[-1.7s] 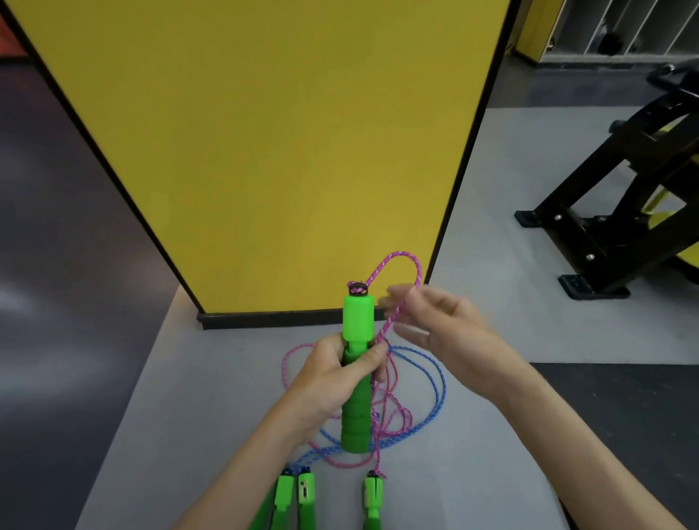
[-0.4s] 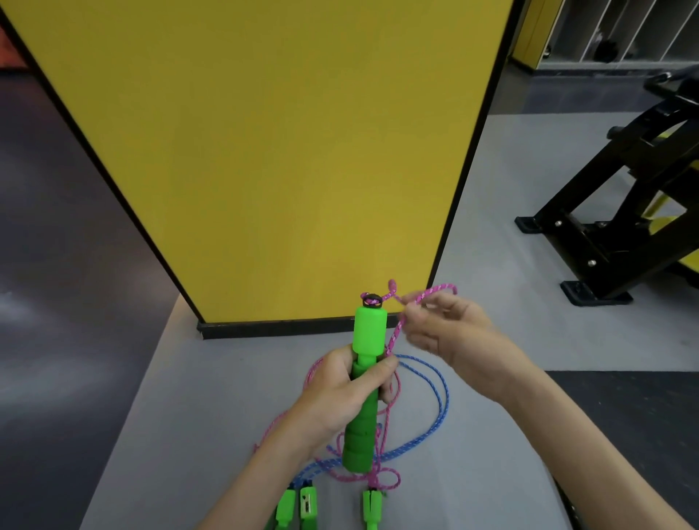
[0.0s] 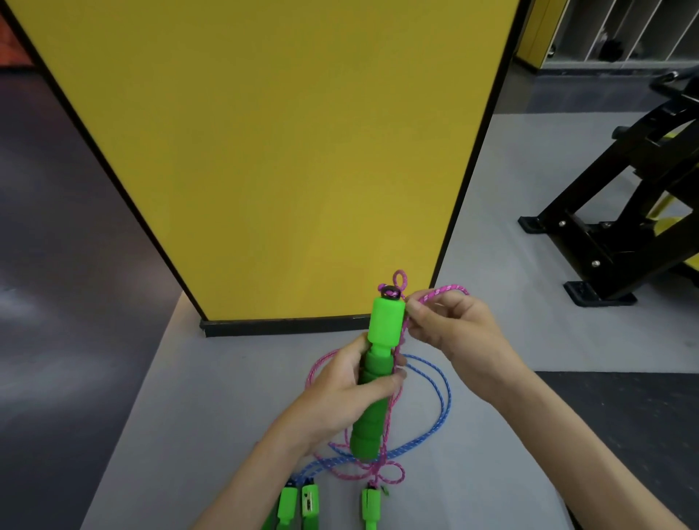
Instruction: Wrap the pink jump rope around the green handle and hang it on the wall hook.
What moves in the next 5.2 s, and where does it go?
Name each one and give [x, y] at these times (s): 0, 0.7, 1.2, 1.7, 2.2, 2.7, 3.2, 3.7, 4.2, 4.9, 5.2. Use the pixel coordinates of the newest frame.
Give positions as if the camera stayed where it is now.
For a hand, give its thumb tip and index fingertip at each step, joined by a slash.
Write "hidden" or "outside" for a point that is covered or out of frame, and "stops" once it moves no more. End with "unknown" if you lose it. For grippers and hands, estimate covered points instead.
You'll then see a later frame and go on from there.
pink jump rope with green handles: [380, 366] [374, 354] [377, 353] [379, 356] [377, 354] [375, 350] [374, 350] [381, 355] [381, 358] [384, 359] [372, 347]
left hand: [405, 378]/[404, 350] [393, 355]/[393, 367] [396, 360]/[395, 375] [398, 368]/[398, 380] [396, 364]/[397, 374] [396, 357]/[398, 363] [394, 358]/[397, 361] [401, 367]/[404, 371] [402, 368]/[404, 369] [408, 370]/[410, 368] [393, 356]/[396, 352]
right hand: [407, 308]/[403, 307] [418, 298]/[410, 296] [426, 288]/[417, 290] [453, 270]/[448, 272] [457, 265]/[452, 266] [424, 294]/[416, 292] [397, 317]/[395, 314] [442, 278]/[433, 278] [452, 267]/[451, 269] [444, 275]/[443, 275] [396, 322]/[394, 312]

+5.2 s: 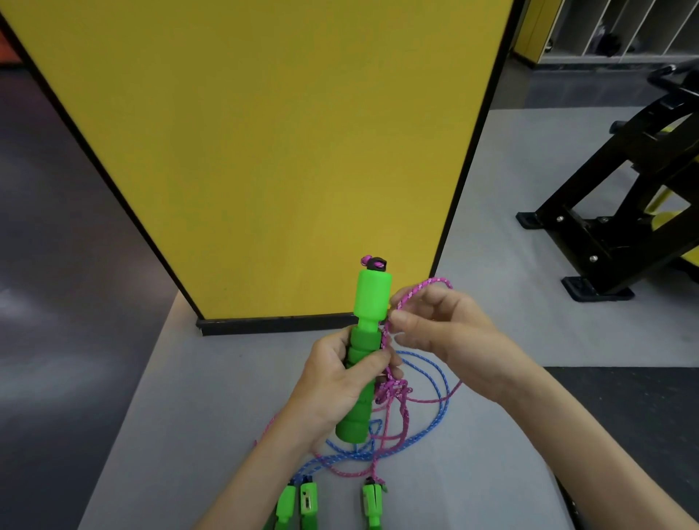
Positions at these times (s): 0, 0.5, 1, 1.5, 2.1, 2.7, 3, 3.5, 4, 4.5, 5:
pink jump rope with green handles: [368, 345] [374, 347] [377, 351] [372, 346] [370, 345] [374, 351] [380, 354] [374, 353] [370, 348] [378, 357] [375, 360]
left hand: [389, 354]/[392, 350] [399, 362]/[399, 350] [407, 363]/[399, 351] [400, 358]/[396, 346] [401, 355]/[395, 342] [407, 363]/[401, 357] [409, 366]/[405, 360] [410, 365]/[403, 359] [400, 360]/[396, 351] [407, 376]/[406, 366] [409, 378]/[403, 366]
right hand: [392, 319]/[390, 310] [423, 279]/[421, 279] [418, 292]/[411, 283] [395, 315]/[392, 311] [392, 320]/[387, 310] [398, 320]/[399, 312] [438, 277]/[431, 272] [402, 315]/[403, 290] [394, 318]/[395, 318] [434, 276]/[432, 271] [416, 289]/[417, 287]

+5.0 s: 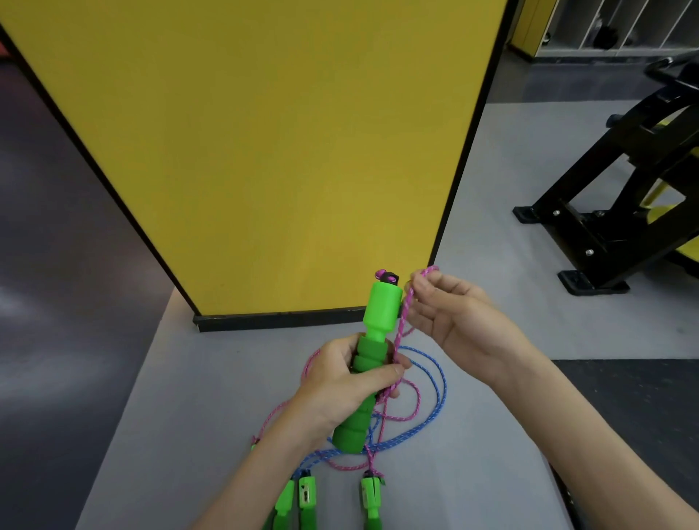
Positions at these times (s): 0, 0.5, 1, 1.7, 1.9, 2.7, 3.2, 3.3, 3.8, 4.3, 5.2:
pink jump rope with green handles: [371, 354] [360, 346] [367, 349] [364, 348] [363, 347] [340, 347] [341, 345] [339, 344] [334, 342] [339, 345] [347, 349]
left hand: [406, 371]/[399, 359] [402, 350]/[392, 343] [405, 363]/[393, 347] [405, 359]/[392, 341] [398, 361]/[391, 338] [368, 351]/[361, 333] [378, 333]/[366, 328] [374, 331]/[363, 327] [364, 332]/[356, 323] [372, 334]/[369, 323] [380, 350]/[368, 345]
right hand: [412, 282]/[413, 280] [371, 333]/[373, 327] [432, 268]/[428, 267] [391, 310]/[391, 308] [401, 294]/[400, 292] [392, 337]/[395, 324] [395, 317]/[399, 302] [392, 319]/[395, 306] [393, 339]/[390, 326] [374, 367]/[365, 311] [414, 283]/[388, 305]

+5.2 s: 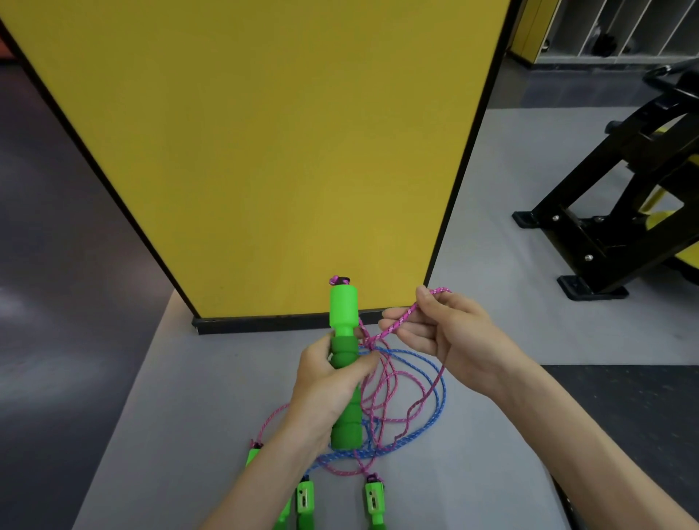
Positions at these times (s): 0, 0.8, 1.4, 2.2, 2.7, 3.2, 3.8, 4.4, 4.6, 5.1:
pink jump rope with green handles: [347, 353] [361, 360] [360, 358] [334, 338] [340, 340] [364, 357] [373, 364] [367, 362] [375, 367] [376, 367]
left hand: [380, 354]/[368, 349] [400, 355]/[391, 359] [395, 346]/[392, 355] [362, 317]/[365, 325] [371, 322]/[372, 324] [396, 351]/[396, 351] [406, 360]/[403, 371] [401, 354]/[397, 365] [407, 364]/[403, 378] [409, 364]/[406, 377]
right hand: [414, 288]/[388, 309] [383, 318]/[378, 337] [388, 317]/[385, 321] [398, 373]/[372, 359] [368, 380]/[361, 375] [403, 304]/[397, 302] [404, 302]/[399, 306] [389, 327]/[385, 328] [424, 283]/[420, 281] [427, 279]/[427, 278]

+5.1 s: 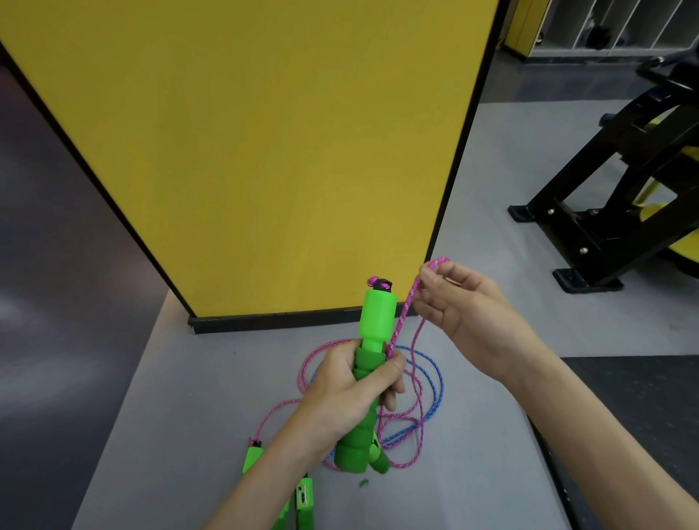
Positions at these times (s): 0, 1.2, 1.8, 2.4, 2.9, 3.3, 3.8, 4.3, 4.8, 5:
pink jump rope with green handles: [370, 363] [365, 358] [368, 359] [404, 386] [393, 381] [385, 373] [375, 370] [368, 370] stops
left hand: [404, 359]/[400, 372] [400, 351]/[396, 364] [404, 357]/[405, 352] [424, 385]/[423, 374] [412, 363]/[411, 362] [408, 360]/[405, 355] [398, 345]/[392, 334] [397, 346]/[382, 329] [394, 362]/[383, 340] [393, 359]/[382, 344]
right hand: [421, 273]/[421, 273] [407, 294]/[402, 292] [411, 278]/[411, 276] [459, 267]/[446, 244] [408, 278]/[391, 286] [389, 295]/[382, 283] [373, 310]/[384, 332] [368, 311]/[372, 337] [373, 307]/[383, 333] [374, 308]/[372, 327]

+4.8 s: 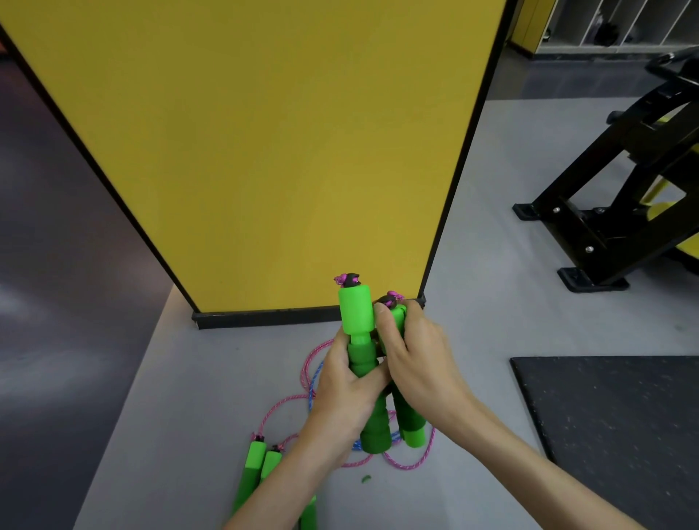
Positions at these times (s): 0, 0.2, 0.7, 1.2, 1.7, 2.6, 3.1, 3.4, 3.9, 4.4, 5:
pink jump rope with green handles: [375, 366] [373, 366] [382, 366] [391, 371] [393, 367] [391, 367] [381, 358] [383, 358] [369, 352] [361, 355] [337, 331]
left hand: [398, 358]/[388, 335] [397, 355]/[387, 340] [417, 356]/[397, 327] [424, 392]/[405, 357] [425, 393]/[420, 375] [426, 399]/[410, 363] [402, 373]/[396, 359] [417, 380]/[403, 364] [398, 371]/[401, 360] [383, 370]/[408, 365] [351, 339]/[349, 338]
right hand: [378, 302]/[388, 329] [379, 303]/[377, 323] [385, 291]/[385, 299] [369, 310]/[369, 317] [385, 289]/[372, 306] [374, 313]/[372, 311] [393, 291]/[374, 299] [389, 294]/[377, 296] [424, 265]/[380, 292] [405, 276]/[357, 295] [395, 297]/[380, 323]

